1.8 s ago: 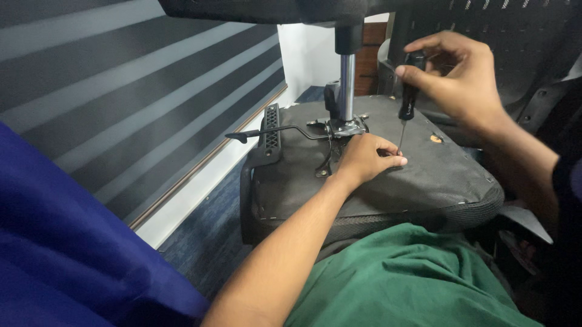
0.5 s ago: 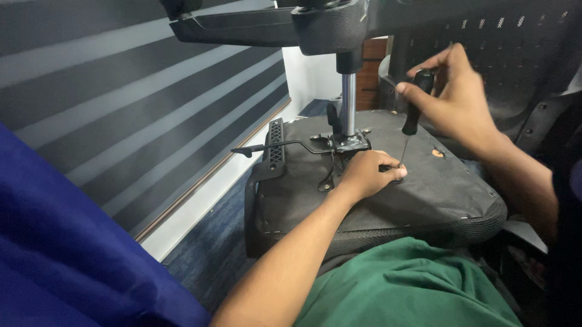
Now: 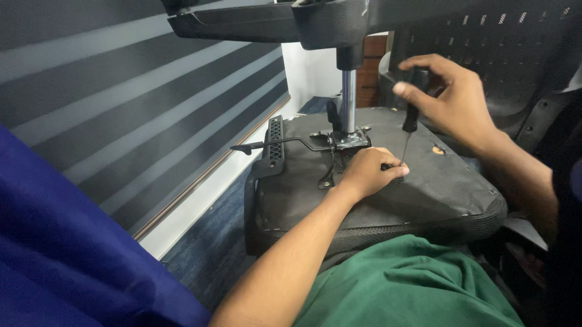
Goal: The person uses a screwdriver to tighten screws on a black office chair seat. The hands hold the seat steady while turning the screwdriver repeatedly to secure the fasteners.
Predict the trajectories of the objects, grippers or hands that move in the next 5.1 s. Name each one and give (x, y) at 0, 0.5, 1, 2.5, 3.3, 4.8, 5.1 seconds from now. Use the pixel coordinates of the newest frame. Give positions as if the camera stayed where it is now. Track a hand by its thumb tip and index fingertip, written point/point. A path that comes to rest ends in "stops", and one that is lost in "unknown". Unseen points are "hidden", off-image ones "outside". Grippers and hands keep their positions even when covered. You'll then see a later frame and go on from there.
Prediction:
black-handled screwdriver: (412, 114) (406, 114) (401, 117) (414, 112) (420, 105) (417, 108) (417, 110)
right hand: (399, 90)/(403, 66) (407, 80)/(397, 68) (402, 90)/(391, 73) (414, 86)/(426, 61) (426, 74)/(445, 56) (423, 71)/(430, 64) (420, 70)/(431, 65)

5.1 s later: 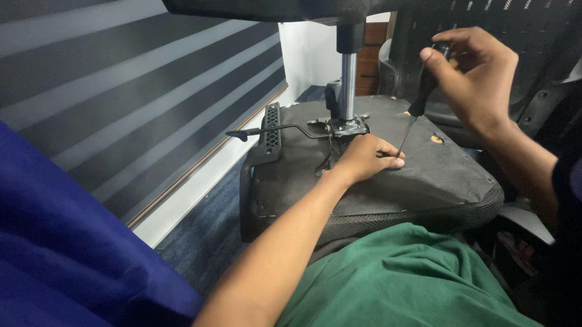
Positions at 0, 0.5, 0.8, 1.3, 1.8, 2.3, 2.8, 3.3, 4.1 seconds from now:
black-handled screwdriver: (422, 96) (418, 101) (419, 98) (420, 98) (413, 105) (414, 98) (416, 99) (410, 100) (407, 104)
left hand: (401, 165)/(401, 155) (398, 165)/(395, 152) (398, 163)/(403, 154) (396, 163)/(403, 154) (400, 160)/(403, 153) (397, 166)/(399, 152) (399, 165)/(389, 155) (401, 159)/(393, 154) (402, 158)/(403, 143)
right hand: (427, 54)/(438, 48) (416, 65)/(430, 54) (423, 63)/(436, 50) (424, 62)/(435, 50) (414, 72)/(417, 54) (422, 63)/(435, 46) (418, 69)/(436, 54) (427, 63)/(414, 55) (417, 71)/(411, 62)

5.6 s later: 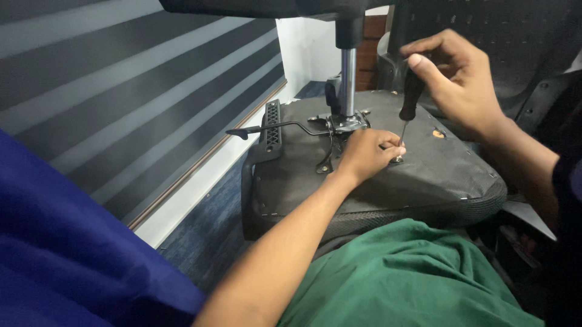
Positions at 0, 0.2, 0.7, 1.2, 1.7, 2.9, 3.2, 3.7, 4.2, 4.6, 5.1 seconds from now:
right hand: (413, 63)/(411, 53) (402, 66)/(413, 60) (406, 68)/(411, 48) (407, 69)/(402, 45) (394, 79)/(389, 49) (389, 86)/(397, 55) (410, 72)/(402, 58) (403, 74)/(404, 50) (403, 72)/(410, 49) (403, 73)/(404, 52) (413, 72)/(410, 48)

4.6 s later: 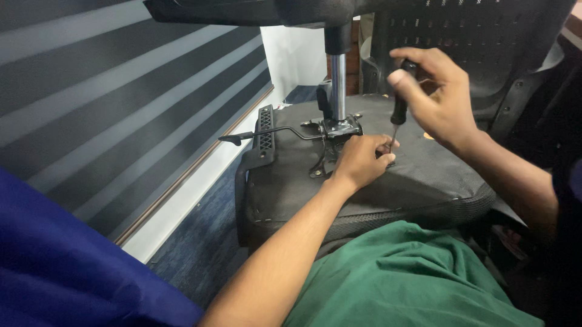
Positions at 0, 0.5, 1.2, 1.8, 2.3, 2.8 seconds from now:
left hand: (395, 157)/(397, 142) (395, 159)/(398, 144) (394, 158)/(385, 151) (393, 160)/(390, 146) (390, 158)/(387, 147) (386, 160)/(383, 147)
right hand: (391, 77)/(391, 57) (400, 76)/(397, 52) (402, 74)/(394, 45) (384, 90)/(398, 60) (386, 85)/(396, 57) (393, 86)/(395, 57)

